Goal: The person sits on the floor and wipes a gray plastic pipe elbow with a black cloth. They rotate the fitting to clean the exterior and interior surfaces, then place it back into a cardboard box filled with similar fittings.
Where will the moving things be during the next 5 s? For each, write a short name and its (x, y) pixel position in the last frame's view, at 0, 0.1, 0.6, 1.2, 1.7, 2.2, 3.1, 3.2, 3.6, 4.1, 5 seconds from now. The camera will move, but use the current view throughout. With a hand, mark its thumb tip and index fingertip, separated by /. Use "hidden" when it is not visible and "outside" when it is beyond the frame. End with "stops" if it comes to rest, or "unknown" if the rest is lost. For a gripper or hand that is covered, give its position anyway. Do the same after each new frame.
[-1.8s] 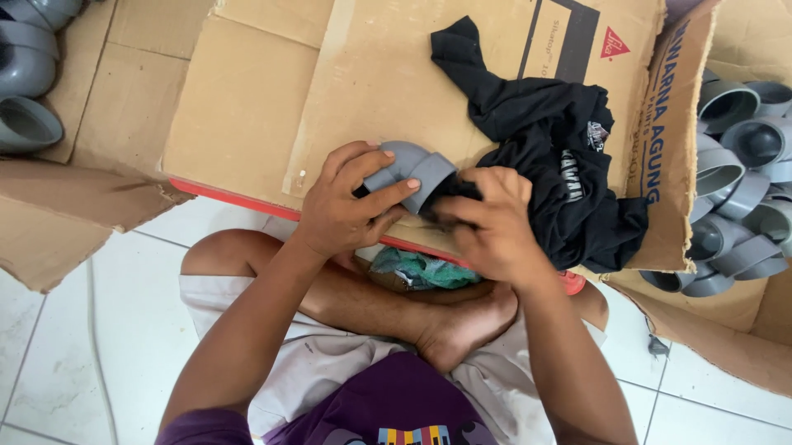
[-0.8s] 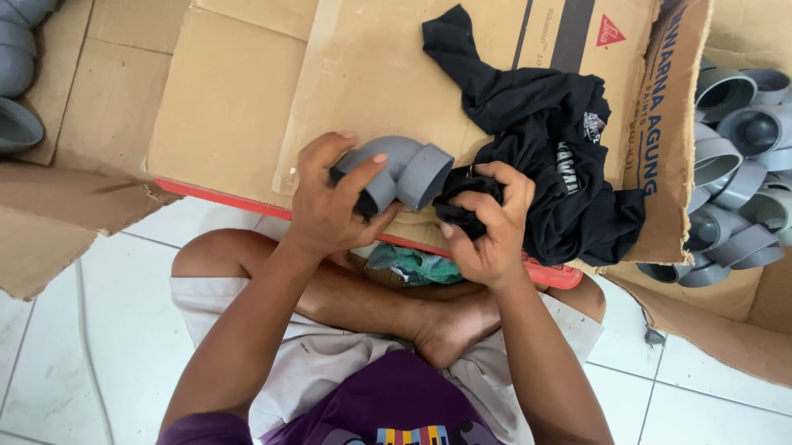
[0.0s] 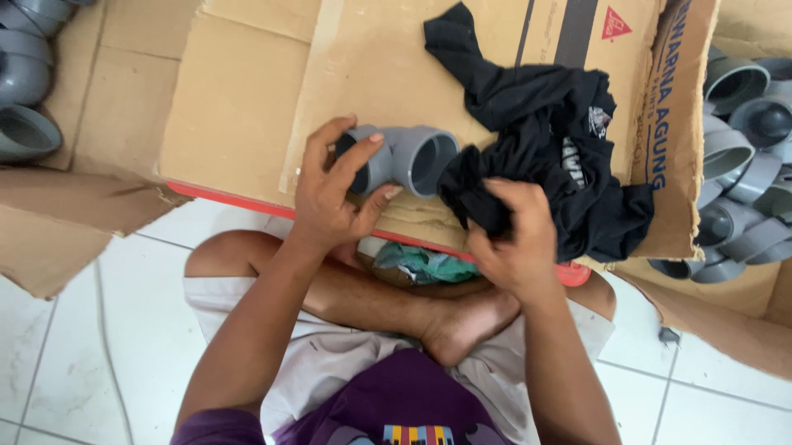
gray plastic pipe elbow: (396, 158) (395, 158) (394, 159) (401, 167) (408, 159) (422, 165) (426, 156) (429, 158) (399, 178) (418, 178) (404, 186)
black cloth with white print: (544, 146) (545, 145) (542, 144) (548, 145) (548, 149) (535, 153) (517, 174) (517, 174) (526, 170) (516, 173) (520, 172)
left hand: (394, 189)/(378, 137) (395, 187)/(378, 138) (399, 195)/(378, 134) (382, 195)/(380, 136) (401, 195)/(373, 120) (409, 199)/(372, 162) (400, 171)/(436, 149) (405, 175)/(439, 154) (399, 163)/(366, 151) (383, 212)/(403, 127) (410, 193)/(378, 132)
right hand: (479, 221)/(489, 178) (483, 229)/(487, 205) (443, 171)/(451, 167) (451, 193)/(445, 174) (459, 202)/(444, 182) (465, 172)/(471, 178) (455, 193)/(457, 185) (458, 190)/(459, 189) (451, 191)/(444, 191) (448, 194)/(461, 185) (443, 189)/(462, 191)

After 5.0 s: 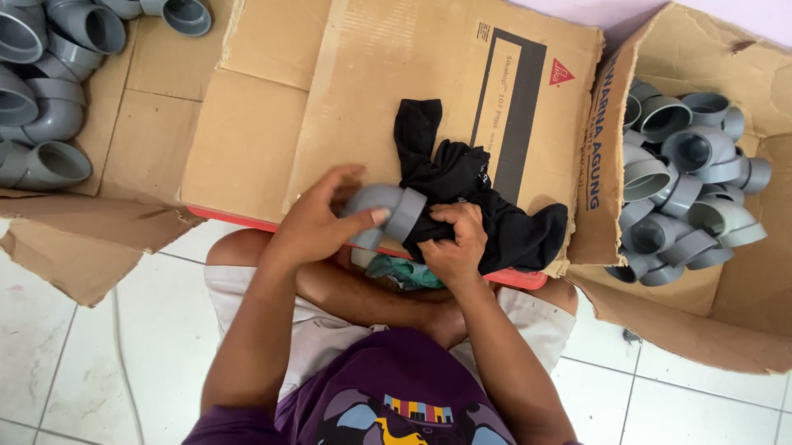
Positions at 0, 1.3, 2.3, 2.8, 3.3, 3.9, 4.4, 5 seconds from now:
gray plastic pipe elbow: (384, 211) (377, 194) (358, 203) (368, 193) (393, 199) (380, 191) (378, 198) (366, 208)
black cloth with white print: (476, 198) (471, 182) (462, 185) (468, 184) (473, 183) (469, 181) (468, 183) (470, 192)
left hand: (387, 218)/(362, 168) (374, 187)/(352, 173) (366, 239)/(346, 168) (340, 185)/(333, 153) (375, 230)/(382, 172) (364, 184)/(340, 162) (366, 232)/(372, 152) (377, 232)/(359, 171)
right hand: (417, 212)/(432, 213) (399, 240)/(404, 233) (411, 214)/(413, 198) (415, 203)/(422, 191) (429, 200)/(444, 192) (420, 214)/(413, 206) (417, 224)/(419, 213) (417, 202)/(416, 191)

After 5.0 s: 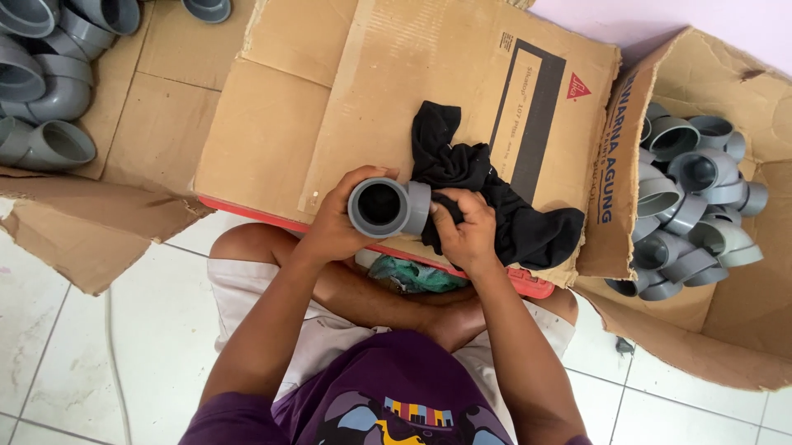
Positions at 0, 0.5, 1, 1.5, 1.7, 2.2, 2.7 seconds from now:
gray plastic pipe elbow: (389, 208) (377, 199) (381, 197) (392, 178) (400, 174) (391, 192) (389, 198)
black cloth with white print: (490, 198) (519, 175) (517, 186) stops
left hand: (397, 233)/(384, 170) (392, 230)/(369, 158) (385, 225)/(370, 164) (412, 224)/(368, 136) (421, 224)/(384, 144) (384, 243)/(400, 159) (377, 238)/(379, 157)
right hand: (436, 205)/(435, 193) (502, 179)/(504, 165) (441, 198)/(437, 189) (461, 191)/(458, 182) (429, 213)/(430, 189) (438, 203)/(440, 212) (429, 228)/(434, 174)

